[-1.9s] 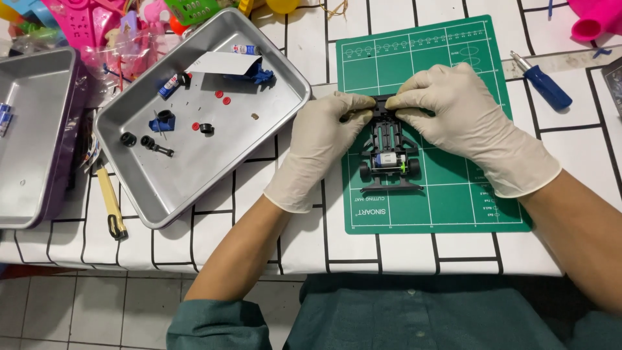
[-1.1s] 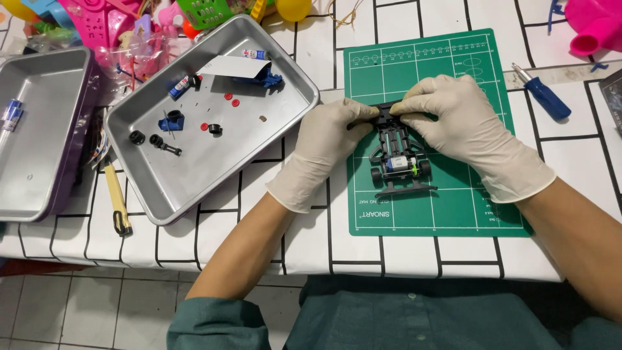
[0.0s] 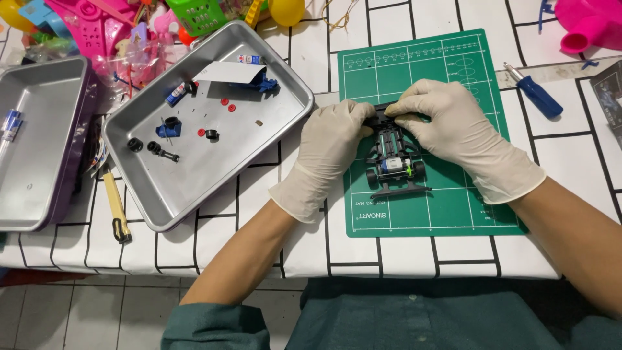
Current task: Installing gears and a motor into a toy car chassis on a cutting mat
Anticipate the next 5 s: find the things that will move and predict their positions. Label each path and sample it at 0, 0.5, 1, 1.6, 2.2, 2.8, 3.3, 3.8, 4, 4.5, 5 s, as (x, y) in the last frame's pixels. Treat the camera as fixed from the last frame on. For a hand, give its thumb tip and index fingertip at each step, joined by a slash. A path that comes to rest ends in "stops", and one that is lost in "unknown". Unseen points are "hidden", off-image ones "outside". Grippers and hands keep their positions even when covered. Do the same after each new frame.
left hand: (371, 128)/(369, 116) (367, 121)/(376, 112) (370, 127)/(374, 118) (365, 125)/(374, 107) (371, 131)/(373, 103) (379, 141)/(376, 97) (386, 140)/(379, 81) (385, 143)/(379, 87) (383, 140)/(379, 87) (382, 141)/(377, 91) (382, 141)/(374, 98)
right hand: (396, 117)/(389, 112) (394, 117)/(389, 114) (395, 117)/(390, 114) (413, 100)/(405, 94) (412, 105)/(401, 95) (401, 125)/(395, 99) (405, 121)/(397, 83) (390, 149)/(381, 81) (395, 153)/(380, 87) (401, 139)/(385, 85) (406, 134)/(393, 91)

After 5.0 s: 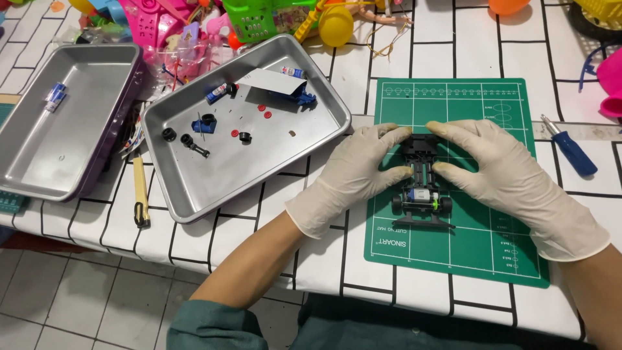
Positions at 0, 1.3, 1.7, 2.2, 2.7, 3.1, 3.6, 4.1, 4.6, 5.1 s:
thin metal axle: (201, 126) hidden hidden hidden hidden hidden hidden (446, 138) (460, 128) (433, 140)
small black wheel hub: (245, 137) (245, 137) (245, 137) (245, 137) (245, 137) (245, 137) (245, 136) (244, 135) (454, 155) (432, 136)
left hand: (411, 171)/(409, 128) (220, 33)/(223, 57) (209, 97)/(210, 89) (198, 129)/(197, 107) (196, 115)/(201, 104) (384, 143)/(385, 128) (363, 122)/(370, 91) (247, 142)/(248, 126) (447, 150)/(467, 139) (430, 140)/(437, 124)
right hand: (437, 168)/(430, 124) (470, 142)/(461, 123) (467, 145)/(460, 129) (468, 141)/(465, 129) (471, 139)/(466, 127) (445, 177)/(438, 143) (462, 149)/(456, 126) (469, 139)/(467, 132) (496, 132)/(485, 115) (470, 141)/(463, 130)

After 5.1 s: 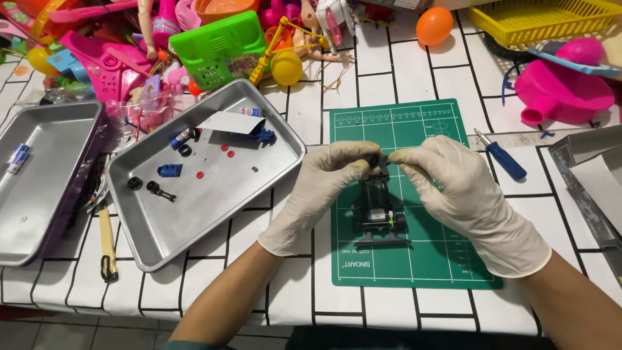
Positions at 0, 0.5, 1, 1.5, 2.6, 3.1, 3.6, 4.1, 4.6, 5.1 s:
small black wheel hub: (374, 160) (374, 167) (378, 171) (378, 172) (380, 170) (379, 172) stops
left hand: (369, 166)/(375, 150) (373, 159)/(381, 157) (377, 163)/(384, 163) (379, 165)/(383, 164) (383, 173)/(384, 157) (385, 177)/(385, 158) (383, 182)/(383, 164) (381, 181)/(379, 163) (383, 187)/(381, 164) (385, 188)/(383, 168)
right hand: (404, 163)/(395, 153) (397, 167)/(392, 168) (394, 174)/(387, 176) (395, 176)/(386, 177) (399, 175)/(388, 174) (399, 176)/(387, 174) (395, 177)/(379, 182) (391, 180)/(381, 174) (394, 181)/(376, 177) (392, 181)/(382, 177)

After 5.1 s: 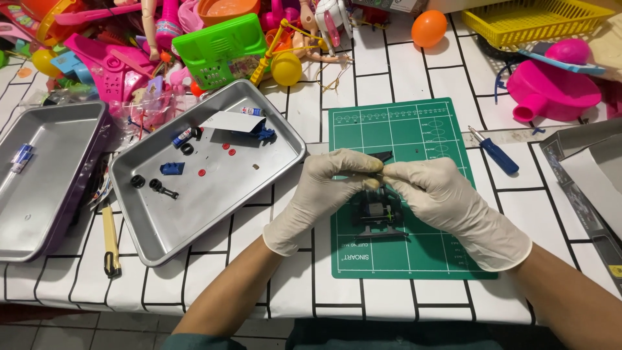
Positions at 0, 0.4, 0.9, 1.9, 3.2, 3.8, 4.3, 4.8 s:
left hand: (383, 182)/(381, 162) (385, 182)/(382, 160) (380, 173)/(378, 154) (376, 179)/(379, 170) (375, 181)/(380, 166) (378, 181)/(379, 162) (212, 124)/(207, 117) (184, 153)/(183, 146)

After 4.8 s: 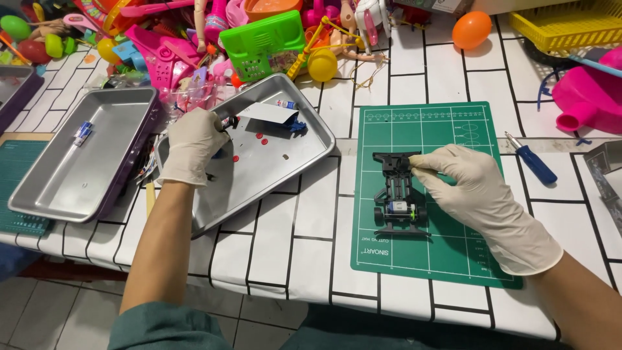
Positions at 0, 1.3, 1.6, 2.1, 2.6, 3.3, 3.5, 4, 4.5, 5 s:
black rubber tire: hidden (405, 163) (406, 165) (406, 166) (405, 169) (406, 167) (406, 168) (405, 168) (405, 170) (402, 177)
left hand: (220, 138)/(220, 133) (414, 173)/(412, 148) (413, 173)/(412, 149) (411, 176)/(411, 150) (407, 174)/(406, 153) (413, 182)/(412, 153) (409, 176)/(410, 154) (409, 175)/(411, 154) (410, 178)/(413, 155) (406, 177)/(411, 161)
right hand: (416, 171)/(412, 160) (418, 161)/(416, 165) (419, 165)/(417, 168) (418, 166)/(416, 169) (417, 168)/(412, 172) (418, 168)/(413, 170) (418, 168)/(413, 172) (416, 168)/(412, 171) (418, 170)/(412, 172) (413, 173)/(407, 181)

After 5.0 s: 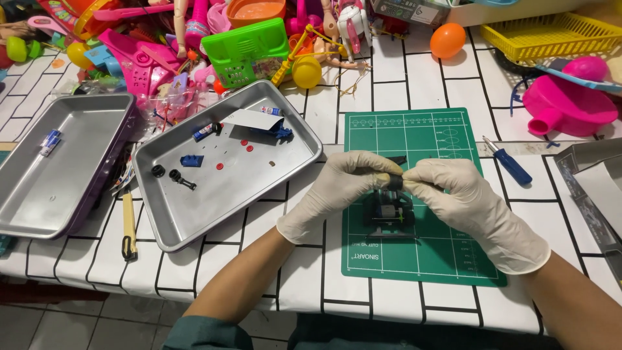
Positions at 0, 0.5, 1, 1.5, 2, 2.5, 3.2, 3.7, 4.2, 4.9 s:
right hand: (404, 178)/(398, 186) (403, 185)/(397, 196) (406, 168)/(401, 174) (407, 170)/(404, 176) (406, 173)/(402, 175) (406, 173)/(399, 176) (405, 174)/(399, 178) (401, 182)/(396, 188) (401, 179)/(396, 183) (407, 174)/(399, 176)

